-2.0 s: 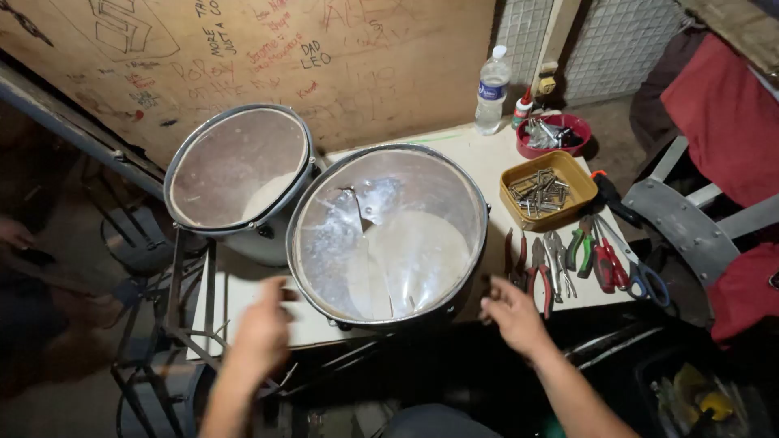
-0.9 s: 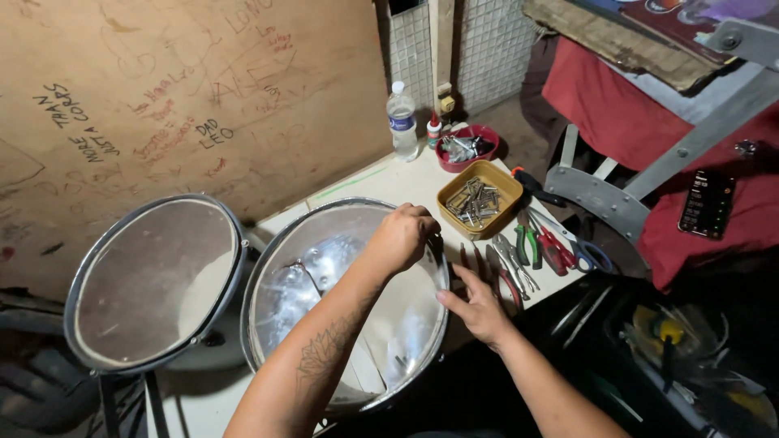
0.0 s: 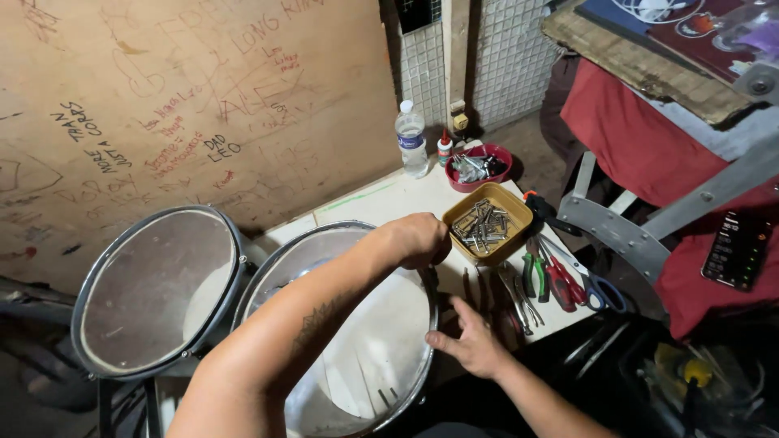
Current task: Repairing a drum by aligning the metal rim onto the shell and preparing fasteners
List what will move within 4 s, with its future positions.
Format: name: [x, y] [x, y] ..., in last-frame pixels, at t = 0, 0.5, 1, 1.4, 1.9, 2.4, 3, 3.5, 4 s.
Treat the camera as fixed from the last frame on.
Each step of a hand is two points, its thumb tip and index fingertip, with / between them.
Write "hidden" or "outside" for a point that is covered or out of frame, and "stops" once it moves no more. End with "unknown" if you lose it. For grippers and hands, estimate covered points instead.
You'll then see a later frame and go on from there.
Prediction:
left hand: [427, 261]/[427, 259] [418, 266]/[434, 268] [408, 284]/[431, 282] [413, 277]/[435, 269] [416, 276]/[413, 272] [433, 272]/[415, 272] [433, 291]/[429, 300] [442, 297]/[434, 274] [447, 294]/[439, 272]
right hand: [433, 336]/[456, 298] [429, 341]/[451, 295] [434, 311]/[436, 270] [434, 310]/[444, 274] [435, 311]/[444, 277] [434, 326]/[449, 281] [436, 331]/[438, 280] [437, 326]/[448, 278] [439, 327]/[446, 277]

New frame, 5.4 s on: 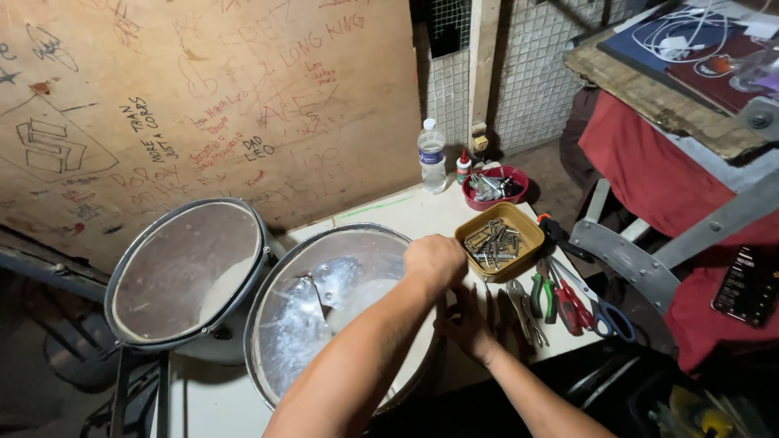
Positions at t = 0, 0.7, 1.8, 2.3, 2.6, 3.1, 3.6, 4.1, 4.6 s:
left hand: [451, 252]/[449, 255] [424, 270]/[430, 273] [423, 276]/[420, 280] [429, 276]/[423, 274] [441, 263]/[439, 262] [450, 286]/[438, 283] [463, 271]/[455, 257] [436, 252]/[434, 243] [434, 255]/[424, 261]
right hand: [432, 318]/[447, 286] [434, 328]/[458, 298] [434, 326]/[445, 317] [437, 322]/[446, 283] [441, 330]/[440, 301] [431, 331]/[443, 291] [431, 327]/[457, 331] [433, 321]/[440, 275] [436, 323]/[453, 283]

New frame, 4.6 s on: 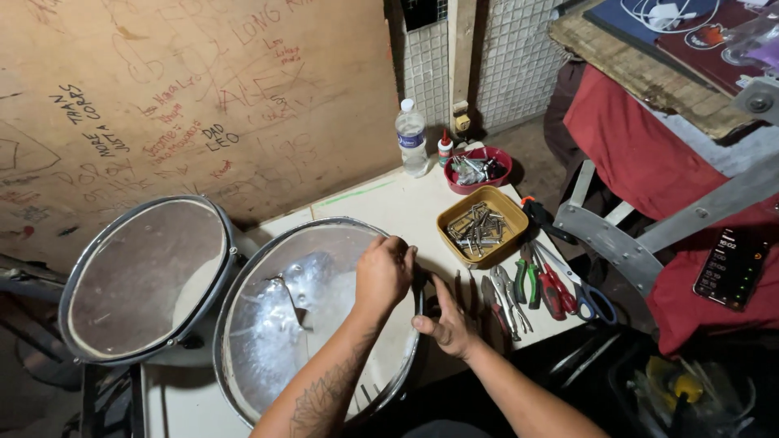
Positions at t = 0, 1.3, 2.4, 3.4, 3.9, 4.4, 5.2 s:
left hand: [413, 250]/[404, 256] [415, 251]/[407, 246] [411, 240]/[412, 243] [397, 268]/[391, 271] [432, 282]/[424, 277] [417, 277]/[400, 285] [421, 271]/[403, 269]
right hand: [418, 320]/[435, 275] [402, 315]/[424, 276] [412, 315]/[426, 287] [411, 316]/[433, 271] [416, 317]/[415, 286] [418, 323]/[431, 270] [416, 317]/[413, 274]

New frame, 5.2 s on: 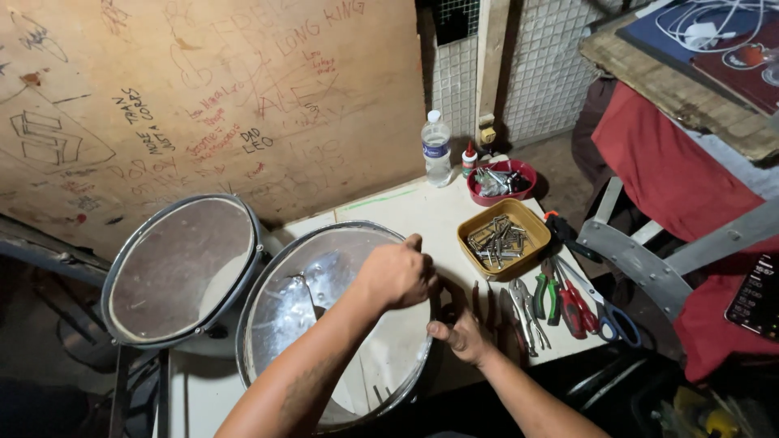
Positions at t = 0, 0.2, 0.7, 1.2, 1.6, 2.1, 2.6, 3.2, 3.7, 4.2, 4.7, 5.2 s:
left hand: [438, 277]/[420, 275] [439, 291]/[414, 295] [436, 274]/[408, 282] [435, 268]/[409, 274] [436, 263]/[414, 271] [444, 264]/[414, 282] [447, 260]/[418, 278] [447, 266]/[436, 273] [440, 257]/[413, 271] [449, 261]/[432, 275] [434, 277]/[420, 272] [426, 268]/[419, 267]
right hand: [430, 323]/[430, 282] [439, 336]/[452, 282] [430, 325]/[435, 276] [430, 322]/[436, 282] [435, 332]/[425, 324] [430, 326]/[432, 319] [430, 324]/[434, 333] [432, 326]/[432, 324] [430, 323]/[451, 338] [431, 323]/[433, 308] [454, 295]/[443, 280] [450, 291]/[434, 275]

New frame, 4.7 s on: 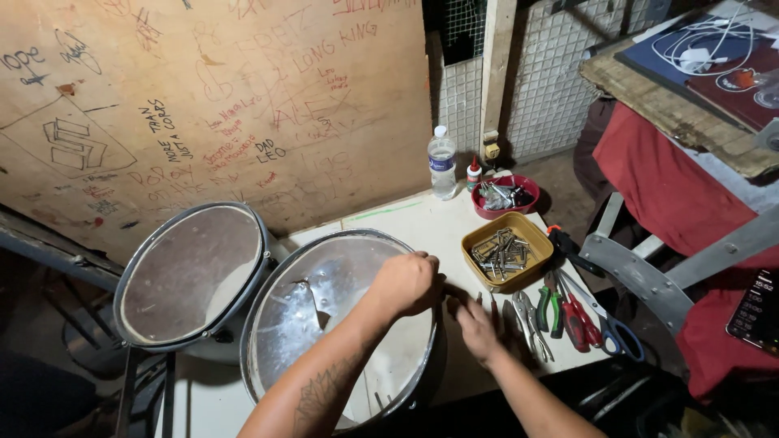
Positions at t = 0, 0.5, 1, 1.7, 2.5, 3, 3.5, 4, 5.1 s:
large drum with torn clear head: [341, 332] [341, 332] [341, 332] [341, 332] [341, 332] [341, 332] [341, 332] [348, 331] [370, 353]
small drum with intact clear head: [191, 276] [191, 276] [191, 276] [191, 276] [191, 276] [191, 276] [191, 276] [191, 276] [240, 241]
black metal drum carrier frame: [148, 395] [148, 395] [148, 395] [148, 395] [148, 395] [148, 395] [148, 395] [148, 395] [174, 403]
metal tension rod: hidden [437, 280] hidden hidden hidden hidden [465, 271] [466, 250] hidden
left hand: [439, 283]/[425, 278] [431, 274]/[424, 274] [436, 272]/[437, 275] [437, 276]/[435, 276] [435, 270]/[432, 272] [433, 270]/[431, 274] [457, 266]/[432, 264] [267, 344]/[261, 359] [280, 436]/[284, 435]
right hand: [458, 303]/[447, 288] [453, 299]/[439, 282] [442, 296]/[440, 282] [440, 295]/[435, 286] [443, 294]/[439, 288] [442, 292]/[436, 285] [461, 272]/[461, 265] [464, 255]/[469, 246] [452, 309]/[455, 294]

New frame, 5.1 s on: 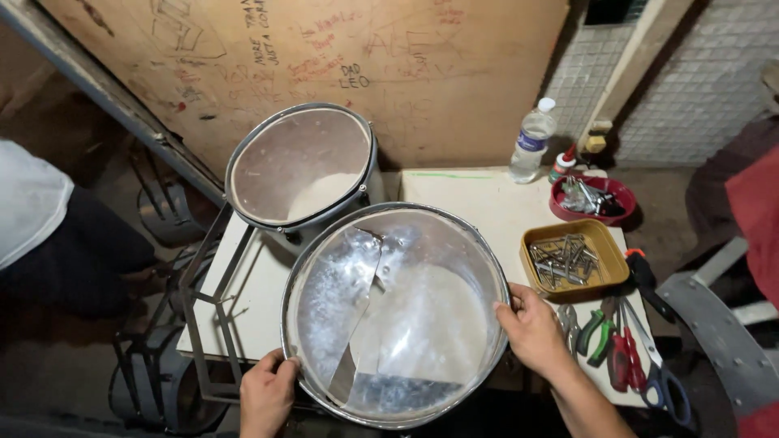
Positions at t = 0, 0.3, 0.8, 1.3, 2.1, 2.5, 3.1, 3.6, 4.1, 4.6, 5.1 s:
large drum with torn clear head: [396, 315] [386, 332] [383, 362] [338, 355] [333, 353] [333, 354] [335, 354] [335, 353] [337, 349] stops
small drum with intact clear head: [302, 165] [309, 170] [345, 168] stops
black metal drum carrier frame: [209, 302] [203, 292] [212, 265] [213, 252] stops
left hand: [292, 360]/[296, 359] [275, 370]/[281, 366] [262, 367]/[268, 353] [193, 332]/[203, 328] [441, 316]/[447, 321] [442, 325]/[446, 329] [446, 324]/[446, 334] [436, 319]/[434, 319] [460, 328]/[464, 323] [455, 363]/[454, 353] [486, 316]/[473, 301]
right hand: [496, 304]/[503, 288] [489, 345]/[498, 323] [483, 415]/[504, 395] [429, 421]/[447, 396] [463, 337]/[452, 328] [459, 337]/[451, 331] [452, 337]/[447, 331] [454, 333]/[449, 330] [461, 346]/[462, 328] [460, 344]/[455, 328] [463, 349]/[462, 332]

